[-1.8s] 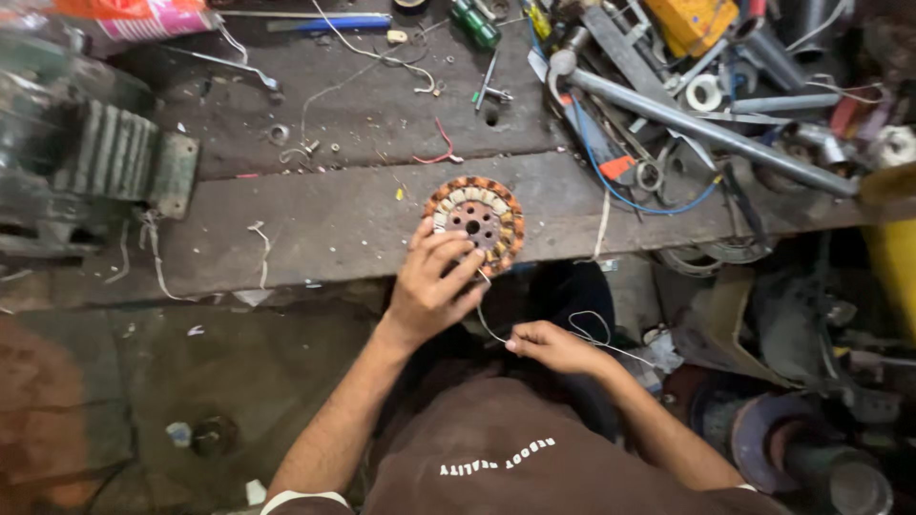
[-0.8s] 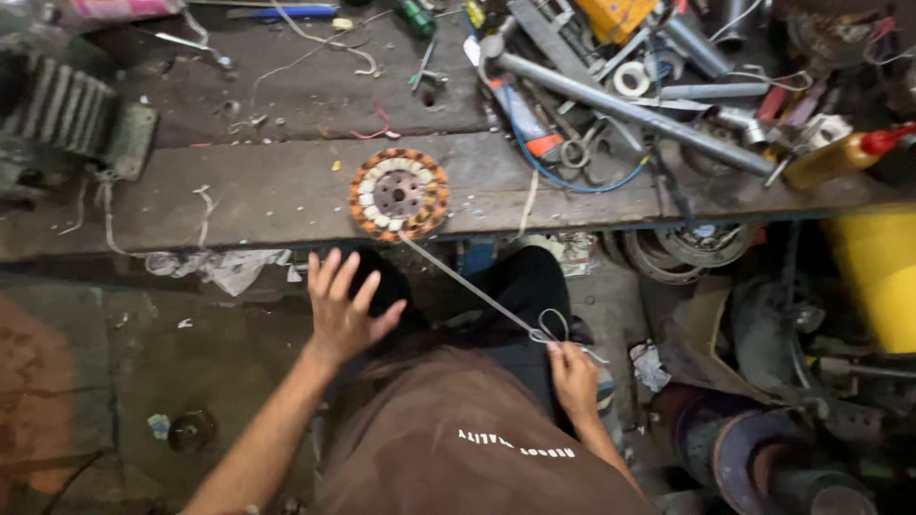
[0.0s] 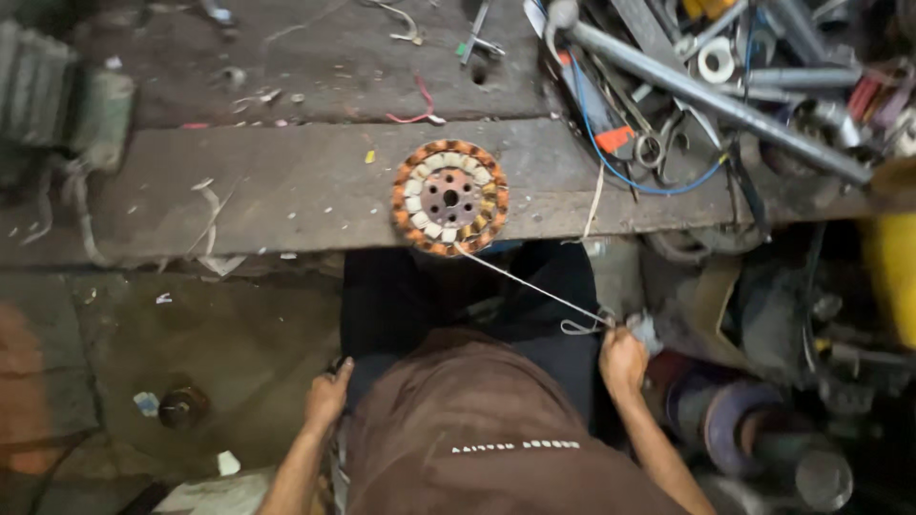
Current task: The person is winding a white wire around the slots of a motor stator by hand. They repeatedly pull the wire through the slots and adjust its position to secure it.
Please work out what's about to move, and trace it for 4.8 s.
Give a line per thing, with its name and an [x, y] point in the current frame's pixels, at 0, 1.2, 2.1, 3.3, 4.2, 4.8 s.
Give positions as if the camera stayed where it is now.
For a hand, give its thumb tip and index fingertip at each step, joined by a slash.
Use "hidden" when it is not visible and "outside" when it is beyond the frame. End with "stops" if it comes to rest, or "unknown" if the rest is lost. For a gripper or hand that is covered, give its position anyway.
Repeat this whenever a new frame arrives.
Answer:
white lacing wire: [572, 308] [520, 349] [524, 308] [446, 366] [529, 371] [436, 303]
left hand: [350, 349]/[343, 380] [524, 387]/[529, 329] [488, 307]/[488, 313] [379, 440]/[409, 387] [545, 422]/[556, 370] [458, 341]/[457, 339]
right hand: [604, 315]/[606, 327] [542, 332]/[548, 351] [581, 344]/[574, 330] [581, 371]/[573, 346] [557, 379]/[551, 358] [565, 337]/[559, 325]

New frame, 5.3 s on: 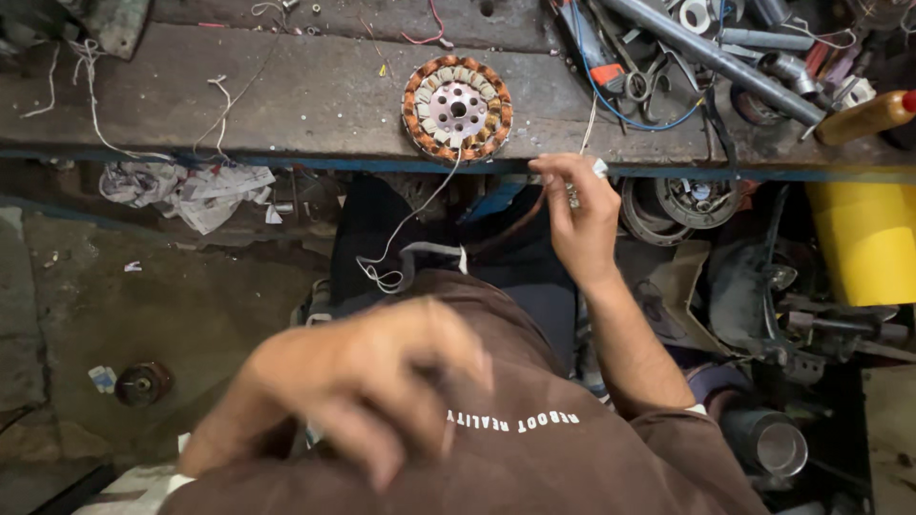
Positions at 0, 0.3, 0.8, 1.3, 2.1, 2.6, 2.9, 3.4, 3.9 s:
white lacing wire: [394, 269] [385, 277] [390, 266] [387, 266] [391, 265] [390, 262] [387, 257] [389, 253] [391, 250]
left hand: [385, 486]/[429, 447] [383, 474]/[389, 450] [442, 175]/[435, 144] [440, 173]/[441, 149] [441, 184]/[440, 145] [439, 184]/[435, 146] [439, 142]/[437, 114] [448, 124]/[451, 115] [451, 136]/[456, 125]
right hand: [548, 171]/[543, 166] [518, 145]/[512, 136] [482, 107]/[480, 102] [474, 118]/[472, 107] [475, 124]/[471, 116] [470, 120]/[476, 111] [471, 128]/[473, 116] [486, 164]/[489, 144] [479, 166]/[479, 153]

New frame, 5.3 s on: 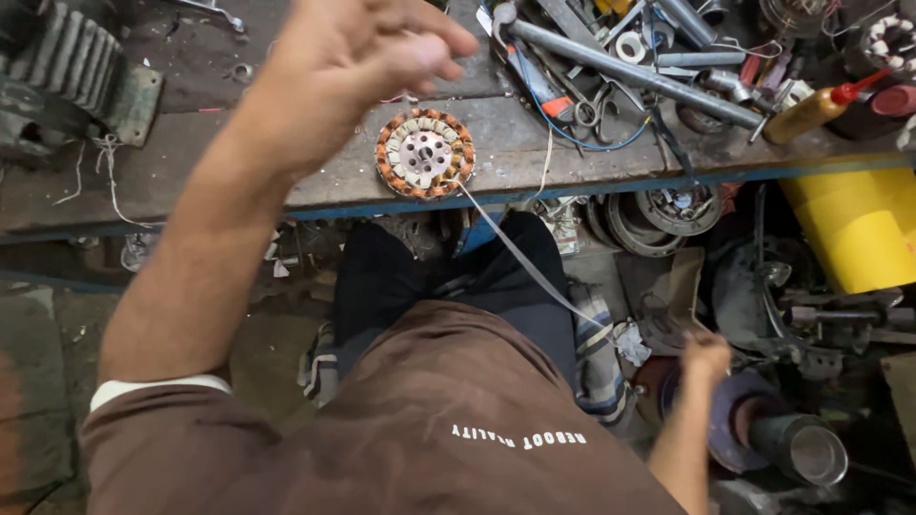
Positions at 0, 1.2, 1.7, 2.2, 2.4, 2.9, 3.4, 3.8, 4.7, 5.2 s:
white lacing wire: [544, 280] [602, 271] [566, 266] [536, 243] [548, 237] [506, 257] [499, 281] [495, 272] [470, 234] [491, 272]
left hand: [430, 55]/[448, 30] [460, 182]/[464, 158] [443, 179]/[437, 162] [446, 188]/[447, 173] [446, 186]/[445, 171] [449, 198]/[444, 180] [494, 280]/[492, 232] [464, 265]/[467, 272] [413, 219]/[419, 229] [467, 245]/[452, 183]
right hand: [685, 323]/[696, 323] [674, 303]/[674, 313] [471, 270]/[466, 241] [599, 276]/[579, 301] [626, 270]/[590, 296] [583, 271]/[571, 309] [527, 292]/[525, 304] [538, 290]/[547, 302] [554, 265]/[556, 265] [546, 258]/[540, 263]

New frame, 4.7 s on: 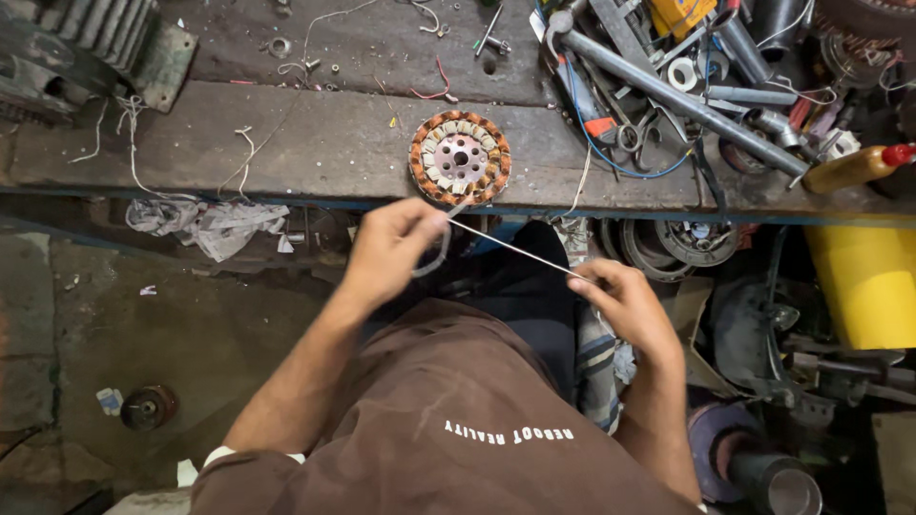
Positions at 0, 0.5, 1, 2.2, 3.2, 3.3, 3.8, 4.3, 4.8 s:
white lacing wire: [494, 242] [508, 281] [493, 246] [445, 217] [463, 235] [469, 242] [454, 255] [455, 246] [447, 274]
left hand: [440, 221]/[443, 231] [496, 258]/[488, 191] [442, 219]/[443, 220] [435, 232]/[438, 217] [452, 254]/[454, 194] [457, 265]/[450, 183] [429, 253]/[430, 222] [362, 210]/[356, 200] [422, 249]/[404, 202]
right hand: [573, 283]/[574, 282] [566, 275]/[558, 278] [564, 289]/[561, 293] [552, 228]/[550, 215] [486, 281]/[490, 243] [467, 268]/[463, 246] [508, 266]/[509, 257] [566, 251]/[566, 243] [521, 265]/[516, 258]

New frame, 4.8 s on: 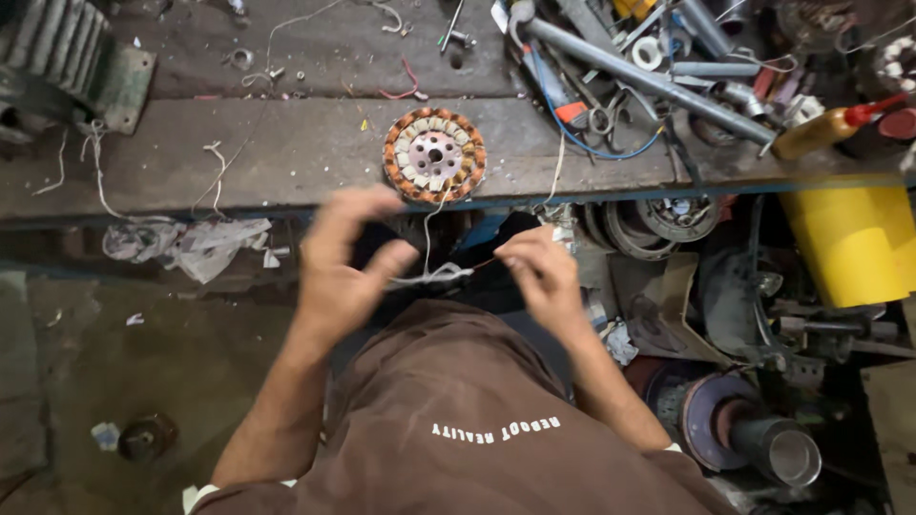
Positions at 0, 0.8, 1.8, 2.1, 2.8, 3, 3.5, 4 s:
white lacing wire: [437, 272] [408, 207] [408, 206] [412, 201] [430, 218] [455, 202] [465, 193] [473, 189]
left hand: [409, 249]/[386, 204] [404, 189]/[403, 180] [422, 181]/[414, 162] [435, 201]/[421, 172] [446, 202]/[422, 178] [443, 207]/[422, 178] [435, 206]/[427, 183] [438, 202]/[430, 183]
right hand: [509, 257]/[503, 251] [499, 176]/[475, 145] [441, 137]/[441, 130] [440, 143]/[439, 134] [442, 153]/[445, 145] [442, 149]/[449, 141] [441, 161]/[440, 155] [445, 167]/[439, 159]

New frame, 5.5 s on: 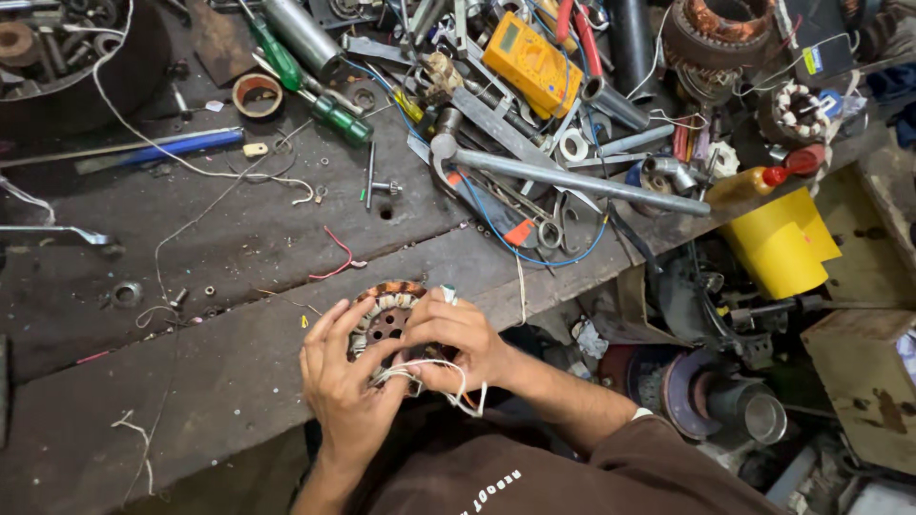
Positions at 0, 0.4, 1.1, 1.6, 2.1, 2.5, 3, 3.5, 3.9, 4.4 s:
white lacing wire: [429, 372] [436, 364] [435, 361] [438, 376] [431, 341] [430, 319] [450, 335] [424, 360] [414, 354] [390, 328]
left hand: [400, 363]/[398, 340] [400, 358]/[394, 343] [402, 356]/[400, 349] [413, 366]/[403, 356] [414, 359]/[401, 354] [412, 343]/[401, 322] [412, 352]/[414, 340] [418, 353]/[416, 347] [419, 354]/[414, 342] [408, 338]/[400, 331]
right hand: [409, 367]/[409, 339] [414, 353]/[422, 325] [430, 376]/[438, 359] [434, 369]/[442, 356] [434, 373]/[440, 356] [437, 373]/[441, 357] [441, 376]/[442, 361] [437, 380]/[441, 362] [438, 377]/[442, 361] [436, 375]/[447, 353]

